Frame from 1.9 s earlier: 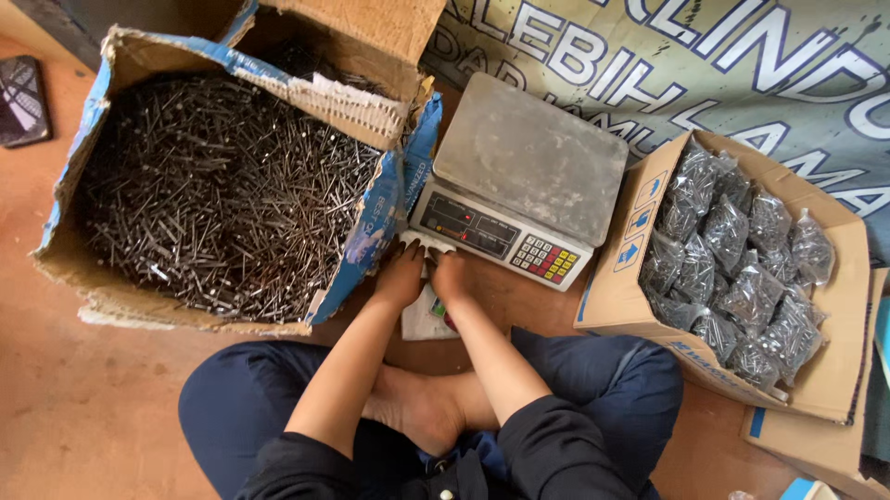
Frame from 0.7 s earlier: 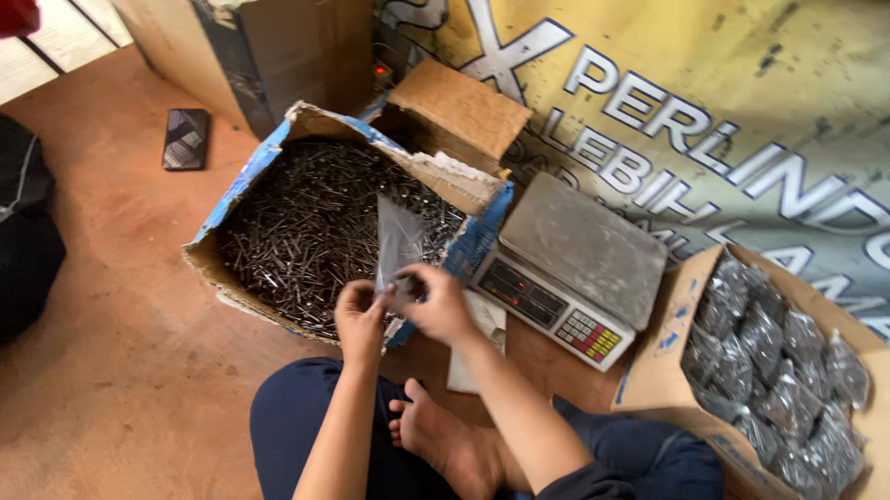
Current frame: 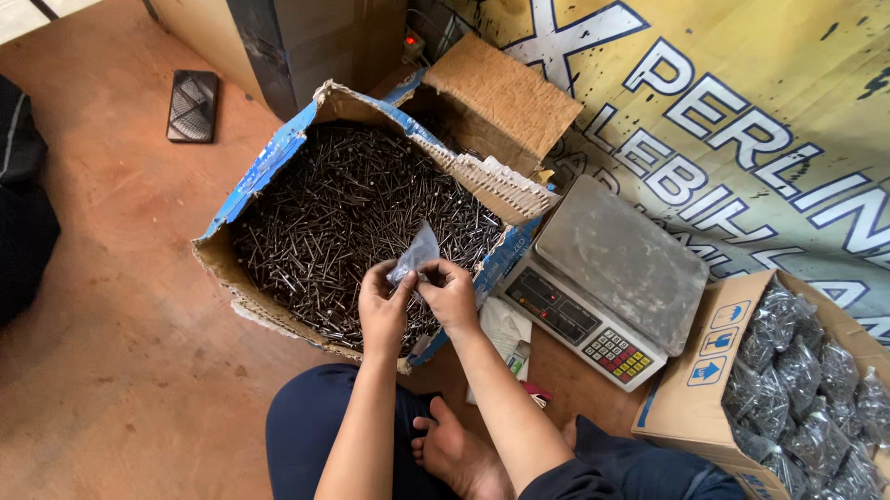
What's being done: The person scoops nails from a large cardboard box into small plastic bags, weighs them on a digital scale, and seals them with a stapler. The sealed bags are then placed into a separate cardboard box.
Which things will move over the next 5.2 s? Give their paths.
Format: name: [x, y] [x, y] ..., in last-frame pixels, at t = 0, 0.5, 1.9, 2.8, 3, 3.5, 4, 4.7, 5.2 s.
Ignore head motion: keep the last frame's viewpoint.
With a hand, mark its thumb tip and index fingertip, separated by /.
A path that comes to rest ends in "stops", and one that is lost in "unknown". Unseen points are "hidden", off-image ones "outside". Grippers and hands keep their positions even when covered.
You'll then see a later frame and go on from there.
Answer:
small clear plastic bag: [416, 256] [428, 281] [418, 279] [433, 273] [430, 274] [434, 286] [432, 286] [437, 294] [425, 284]
left hand: [416, 273]/[396, 261] [418, 282]/[422, 282] [410, 270]/[410, 265] [395, 272]/[398, 271] [389, 277]/[376, 274] [411, 275]/[422, 287] [390, 273]/[396, 265] [393, 275]/[403, 277] [375, 271]/[390, 275]
right hand: [409, 274]/[414, 268] [443, 258]/[439, 254] [428, 308]/[424, 273] [457, 299]/[464, 257] [459, 302]/[461, 256] [450, 313]/[456, 273] [464, 318]/[456, 267] [475, 304]/[470, 287] [494, 270]/[501, 261]

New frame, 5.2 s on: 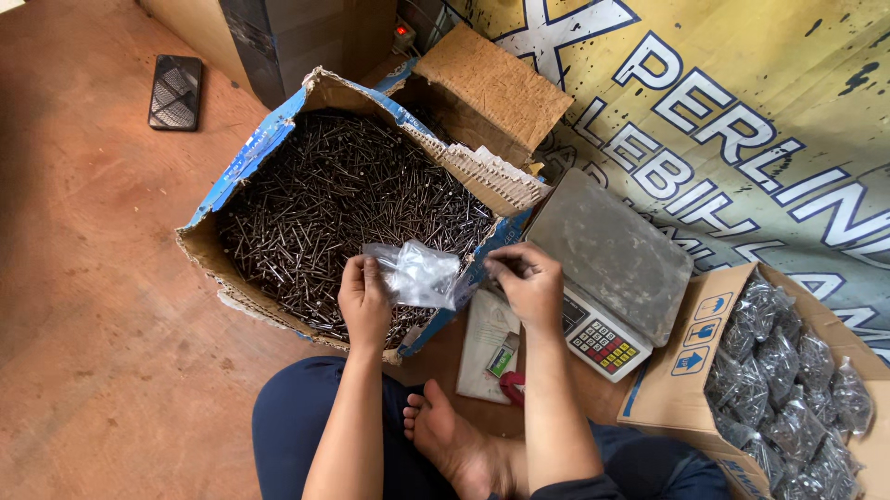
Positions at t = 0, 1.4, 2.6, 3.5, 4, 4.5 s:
small clear plastic bag: [416, 275] [294, 215] [267, 230] [282, 215] [392, 227] [400, 232]
handful of nails: hidden hidden hidden hidden [442, 202] [413, 209]
left hand: [365, 262]/[380, 266] [281, 239]/[281, 236] [250, 240]/[249, 241] [267, 232]/[262, 231] [385, 252]/[394, 245] [398, 257]/[407, 254]
right hand: [485, 261]/[492, 252] [354, 263]/[330, 208] [313, 264]/[301, 251] [347, 262]/[316, 254] [443, 222]/[426, 199] [415, 223]/[397, 203]

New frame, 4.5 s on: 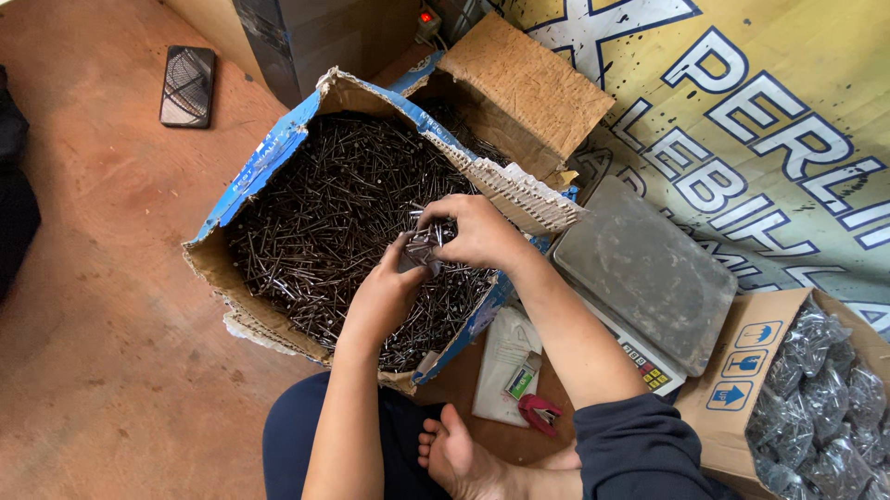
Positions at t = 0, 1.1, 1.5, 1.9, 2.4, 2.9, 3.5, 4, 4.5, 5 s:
small clear plastic bag: [420, 251] [410, 256] [410, 251] [405, 253] [418, 274] [427, 257] [392, 228] [385, 224] [389, 234] [392, 233]
left hand: [417, 279]/[427, 276] [414, 281]/[422, 278] [400, 273]/[404, 267] [395, 272]/[397, 263] [401, 284]/[399, 278] [388, 265]/[395, 262] [379, 247]/[382, 240] [385, 249]/[386, 244] [387, 257]/[388, 254] [389, 257]/[390, 251]
right hand: [437, 249]/[418, 226] [424, 234]/[417, 221] [427, 243]/[428, 236] [423, 241]/[419, 232] [437, 250]/[418, 250] [468, 246]/[441, 245] [431, 257]/[427, 241] [412, 288]/[397, 245] [416, 271]/[406, 256] [422, 269]/[409, 257]

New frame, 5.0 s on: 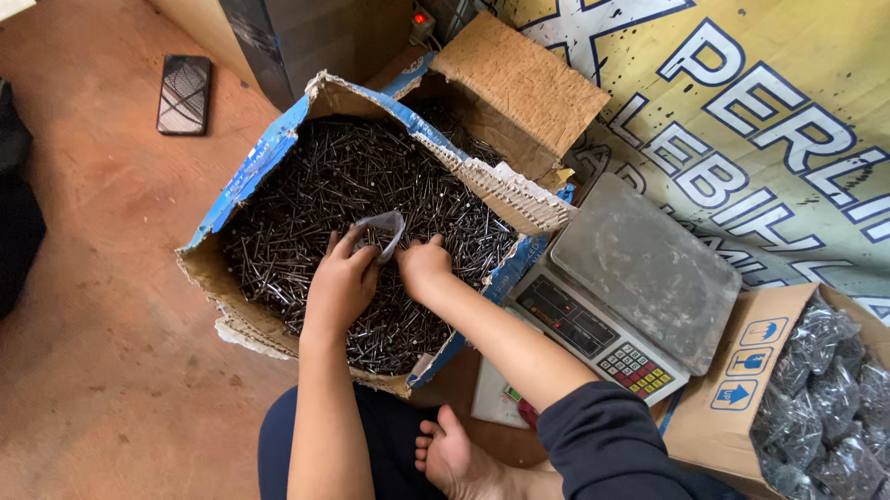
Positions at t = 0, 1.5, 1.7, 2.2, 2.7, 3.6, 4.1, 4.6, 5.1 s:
small clear plastic bag: [380, 235] [407, 249] [406, 250] [405, 245] [393, 239] [393, 236] [390, 240] stops
left hand: [378, 258]/[378, 252] [404, 271]/[412, 265] [403, 273]/[408, 268] [397, 268]/[403, 264] [392, 271]/[396, 267] [389, 257]/[393, 253] [384, 260]/[385, 255] [390, 264]/[394, 260] [393, 267]/[396, 265]
right hand: [415, 270]/[402, 258] [418, 244]/[402, 218] [413, 241]/[398, 224] [443, 247]/[435, 241] [400, 229]/[399, 216] [413, 300]/[409, 264] [429, 306]/[407, 279] [421, 282]/[419, 285] [420, 237]/[392, 230]

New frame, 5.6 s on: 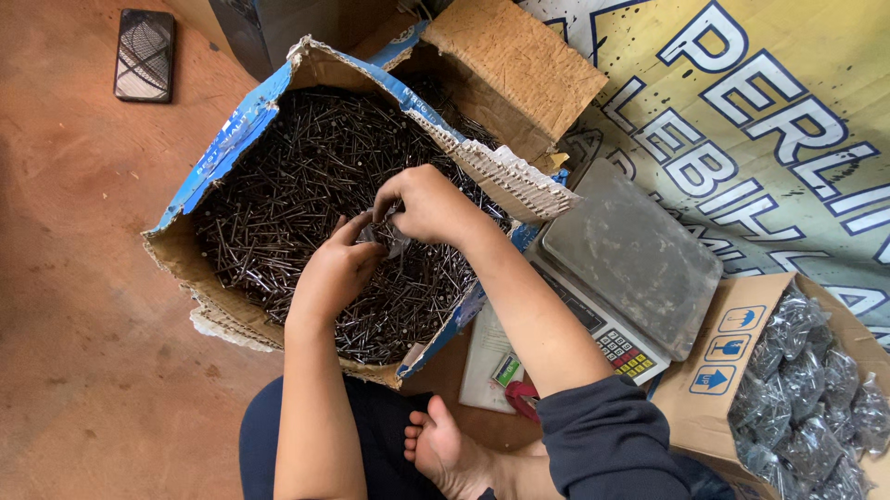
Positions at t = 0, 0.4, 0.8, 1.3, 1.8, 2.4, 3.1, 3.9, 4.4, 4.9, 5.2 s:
small clear plastic bag: [385, 236] [383, 229] [384, 231] [383, 230] [378, 235] [382, 231] [380, 229] [383, 227] [394, 232] [405, 217] [414, 247]
left hand: [380, 257]/[385, 254] [381, 251]/[384, 246] [380, 254]/[383, 250] [379, 255]/[383, 252] [377, 255]/[382, 252] [376, 257]/[380, 252] [381, 238]/[356, 220] [372, 222]/[353, 218] [370, 232]/[378, 224] [370, 211]/[370, 207] [371, 221]/[375, 226]
right hand: [395, 216]/[374, 216] [422, 315]/[410, 268] [420, 280]/[411, 278] [439, 268]/[433, 272] [396, 227]/[381, 227] [403, 211]/[398, 202] [398, 215]/[397, 212] [400, 202]/[403, 190] [418, 217]/[413, 206] [449, 180]/[447, 169] [470, 226]/[466, 211]

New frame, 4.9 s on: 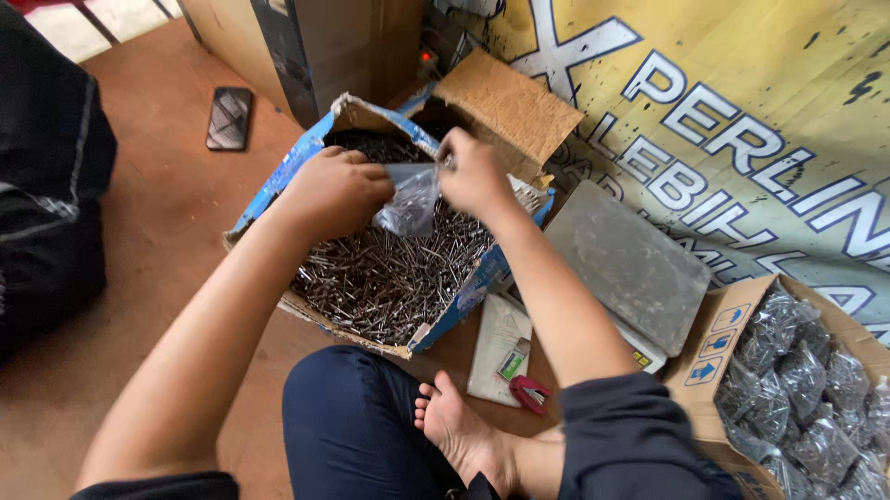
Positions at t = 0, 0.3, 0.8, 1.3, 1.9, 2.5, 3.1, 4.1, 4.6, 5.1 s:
small clear plastic bag: [406, 199] [412, 219] [406, 217] [410, 214] [411, 210] [413, 210] [411, 208] [404, 214] stops
left hand: [382, 195]/[382, 193] [382, 200]/[386, 207] [392, 211]/[392, 214] [397, 220]/[402, 219] [399, 224]/[404, 220] [403, 222]/[406, 219] [402, 225]/[407, 221] [400, 231]/[409, 226] [399, 228]/[405, 223] [394, 227]/[401, 222]
right hand: [434, 171]/[434, 165] [449, 201]/[447, 193] [447, 207]/[443, 197] [415, 278]/[414, 265] [406, 287]/[393, 268] [404, 277]/[401, 274] [409, 279]/[404, 271] [422, 199]/[409, 187] [405, 199]/[396, 186] [411, 208]/[404, 198]

